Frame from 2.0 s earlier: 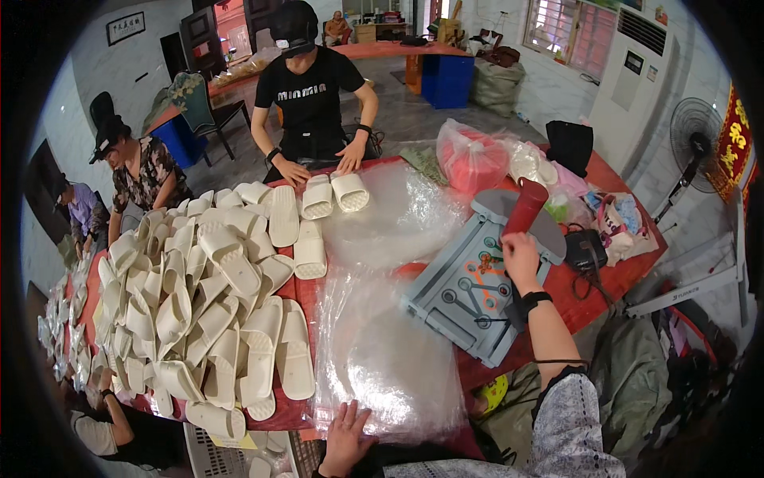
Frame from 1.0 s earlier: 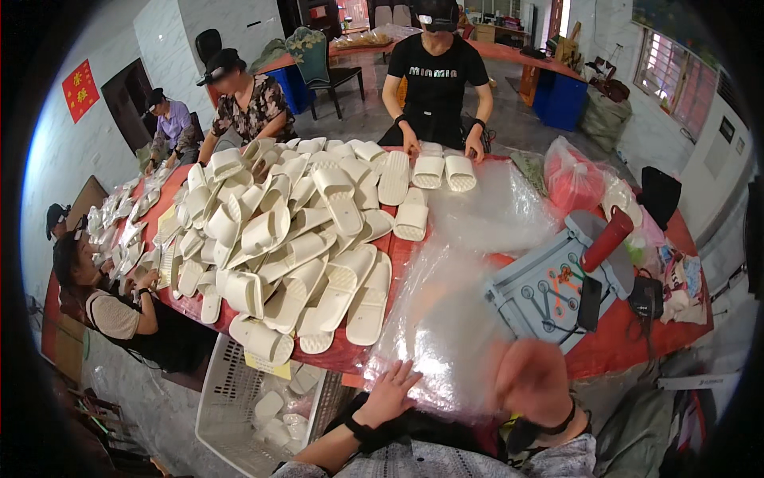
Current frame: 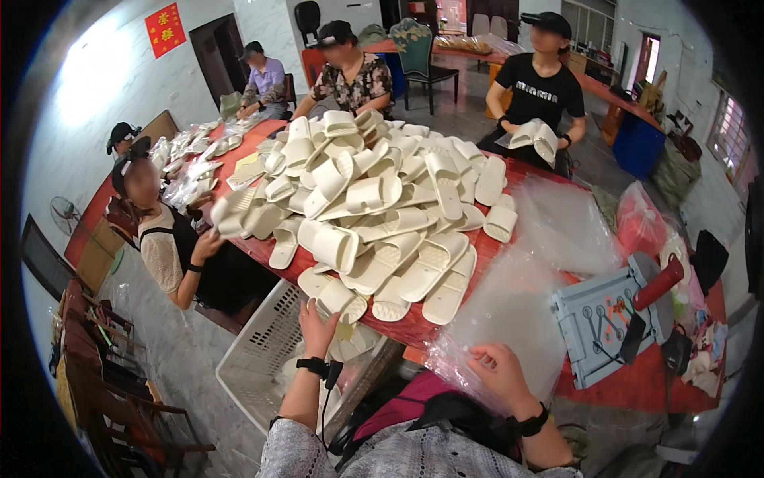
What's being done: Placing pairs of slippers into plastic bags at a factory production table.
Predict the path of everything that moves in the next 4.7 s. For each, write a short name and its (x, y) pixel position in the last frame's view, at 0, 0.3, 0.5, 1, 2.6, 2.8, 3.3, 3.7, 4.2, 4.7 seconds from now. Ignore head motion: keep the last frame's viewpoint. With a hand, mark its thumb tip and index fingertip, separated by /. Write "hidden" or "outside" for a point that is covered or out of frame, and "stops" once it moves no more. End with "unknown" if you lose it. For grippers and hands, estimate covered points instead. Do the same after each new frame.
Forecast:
cream slipper: (334, 295) (331, 297) (335, 311) (369, 312) (531, 321) (548, 332) (532, 351) (532, 353) (527, 347) (523, 351)
cream slipper: (392, 300) (392, 300) (392, 300) (392, 300) (392, 300) (392, 300) (491, 338) stops
left hand: (336, 316)/(312, 299) (347, 309)/(322, 291) (358, 308)/(336, 293) (368, 310)/(366, 294) (521, 347)/(522, 313) (523, 370)/(534, 339) (470, 363)/(467, 333) (479, 365)/(470, 341) (488, 352)/(481, 344) (484, 359)/(475, 349)
right hand: (472, 365)/(474, 354) (480, 373)/(488, 352) (477, 381)/(483, 360) (474, 383)/(483, 361) (510, 355)/(510, 335) (536, 350)/(539, 338) (528, 360)/(553, 336) (529, 362)/(558, 337) (537, 350)/(542, 338) (524, 356)/(533, 350)

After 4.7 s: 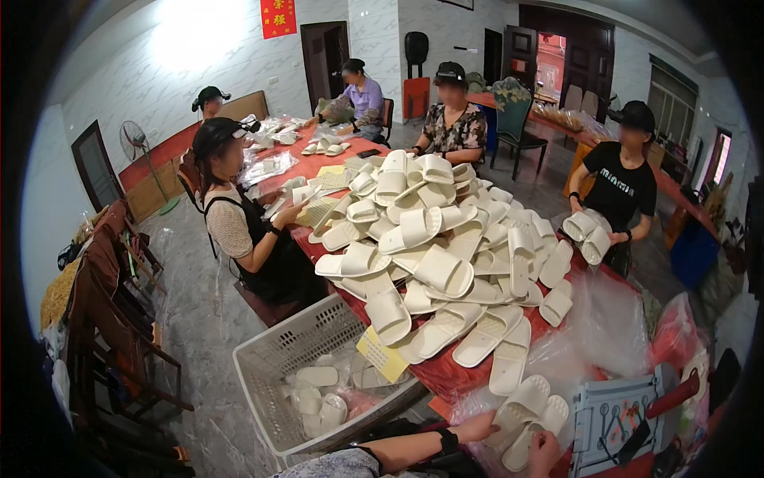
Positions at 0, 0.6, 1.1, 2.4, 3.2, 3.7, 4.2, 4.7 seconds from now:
cream slipper: (538, 430) (544, 421) (567, 441) (562, 457) (564, 457) (554, 470) stops
cream slipper: (517, 410) (518, 409) (555, 451) (553, 466) (553, 464) (542, 477) outside (549, 477)
left hand: (500, 428)/(494, 417) (500, 428)/(497, 415) (486, 449)/(507, 426) (479, 407)/(486, 391) (504, 425)/(513, 399) (549, 401)/(546, 399) (553, 375)/(554, 372) (497, 397)/(506, 376)
right hand: (537, 436)/(547, 433) (530, 413)/(532, 423) (570, 447)/(564, 447) (556, 473)/(550, 472) outside/(550, 477) (558, 474)/outside (563, 477)/(558, 473) (560, 474)/(554, 471)

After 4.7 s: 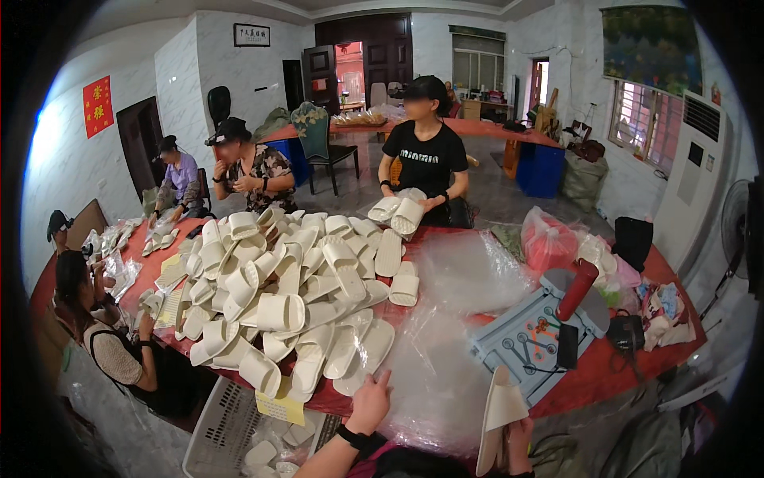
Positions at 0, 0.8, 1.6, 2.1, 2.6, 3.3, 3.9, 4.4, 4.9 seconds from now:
cream slipper: (505, 412) (458, 409) (440, 394) (464, 400) (504, 399) (458, 410) (467, 405) (476, 405) (483, 386)
cream slipper: (494, 424) (439, 424) (426, 409) (451, 411) (494, 407) (437, 425) (449, 422) (447, 432) (446, 401)
clear plastic bag: (436, 380) (430, 369) (420, 366) (419, 381) (430, 380) (431, 370) (429, 371) (432, 370) (437, 373)
left hand: (393, 390)/(388, 370) (412, 404)/(416, 388) (400, 418)/(407, 399) (393, 428)/(404, 407) (389, 433)/(398, 412) (418, 437)/(425, 416) (414, 417)/(418, 407) (414, 402)/(422, 393) (432, 417)/(449, 406)
right hand: (512, 413)/(504, 414) (459, 420)/(455, 421) (440, 400)/(448, 409) (468, 406)/(467, 411) (512, 403)/(503, 400) (451, 412)/(450, 416) (467, 414)/(464, 415) (466, 425)/(470, 423) (465, 404)/(471, 401)

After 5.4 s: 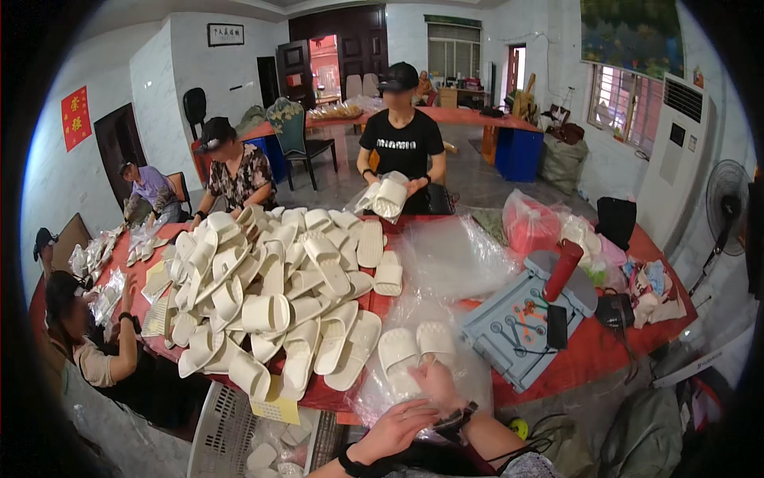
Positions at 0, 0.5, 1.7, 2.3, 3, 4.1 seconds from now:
cream slipper: (437, 350) (426, 360) (427, 370) (208, 456) hidden hidden
cream slipper: (400, 358) (392, 366) (380, 380) (215, 442) hidden hidden
clear plastic bag: (420, 358) (415, 372) (409, 386) (222, 449) hidden hidden
cream slipper: (250, 374) (250, 374) (250, 374) (250, 374) (255, 375) (290, 343)
cream slipper: (259, 313) (259, 313) (259, 313) (259, 313) (259, 313) (293, 295)
left hand: (424, 424)/(436, 419) (379, 396)/(360, 383) (407, 440)/(414, 423) (232, 453)/(238, 450) (267, 356)/(241, 344) (285, 316)/(285, 312)
right hand: (411, 371)/(421, 365) (464, 400)/(458, 399) (445, 420)/(443, 418) (440, 393)/(446, 370) (436, 398)/(446, 373) (434, 398)/(443, 375)

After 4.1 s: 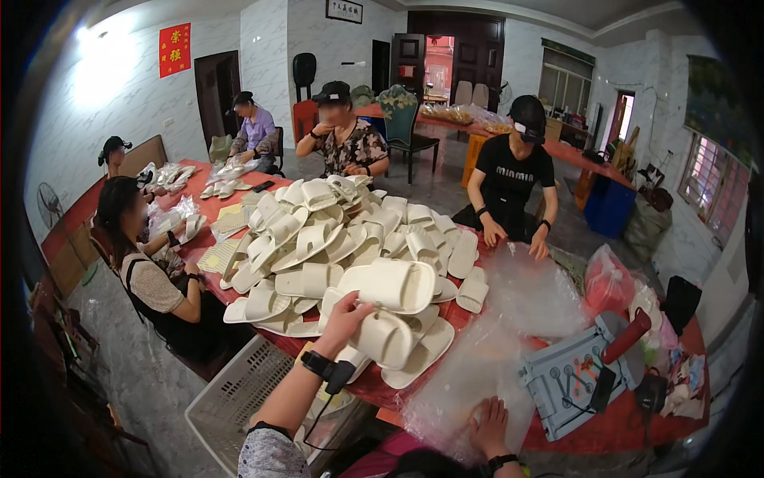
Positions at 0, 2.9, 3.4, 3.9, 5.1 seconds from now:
cream slipper: (374, 332) (462, 394) stops
cream slipper: (387, 284) (504, 402) (504, 397) stops
left hand: (372, 303)/(372, 298) (433, 431)/(437, 403) (434, 432)/(435, 405) (350, 435)/(338, 414) (345, 458)/(332, 451)

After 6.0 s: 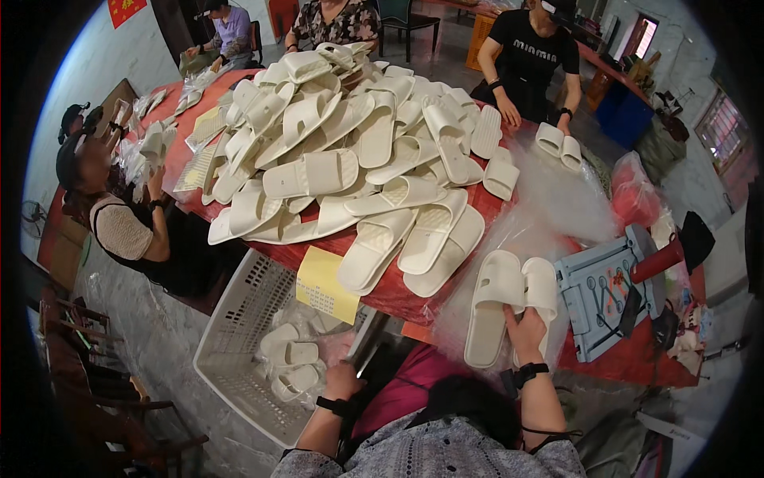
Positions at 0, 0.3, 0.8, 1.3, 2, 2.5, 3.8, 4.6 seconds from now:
cream slipper: (493, 307) (495, 308) (496, 309) (495, 310) (494, 309) (494, 311) (545, 327) (573, 334)
cream slipper: (538, 299) (541, 301) (540, 301) (541, 302) (538, 302) (540, 302) (573, 317) (599, 328)
left hand: (365, 383)/(349, 372) (366, 385)/(348, 373) (365, 385)/(347, 373) (366, 385)/(349, 374) (364, 385)/(348, 374) (366, 385)/(348, 374) (356, 374)/(339, 360) (417, 348)/(416, 324)
right hand: (506, 307)/(524, 309) (506, 307)/(524, 310) (508, 308)/(525, 307) (509, 309)/(524, 310) (509, 308)/(523, 310) (511, 309)/(522, 310) (569, 328)/(562, 327) (596, 341)/(588, 345)

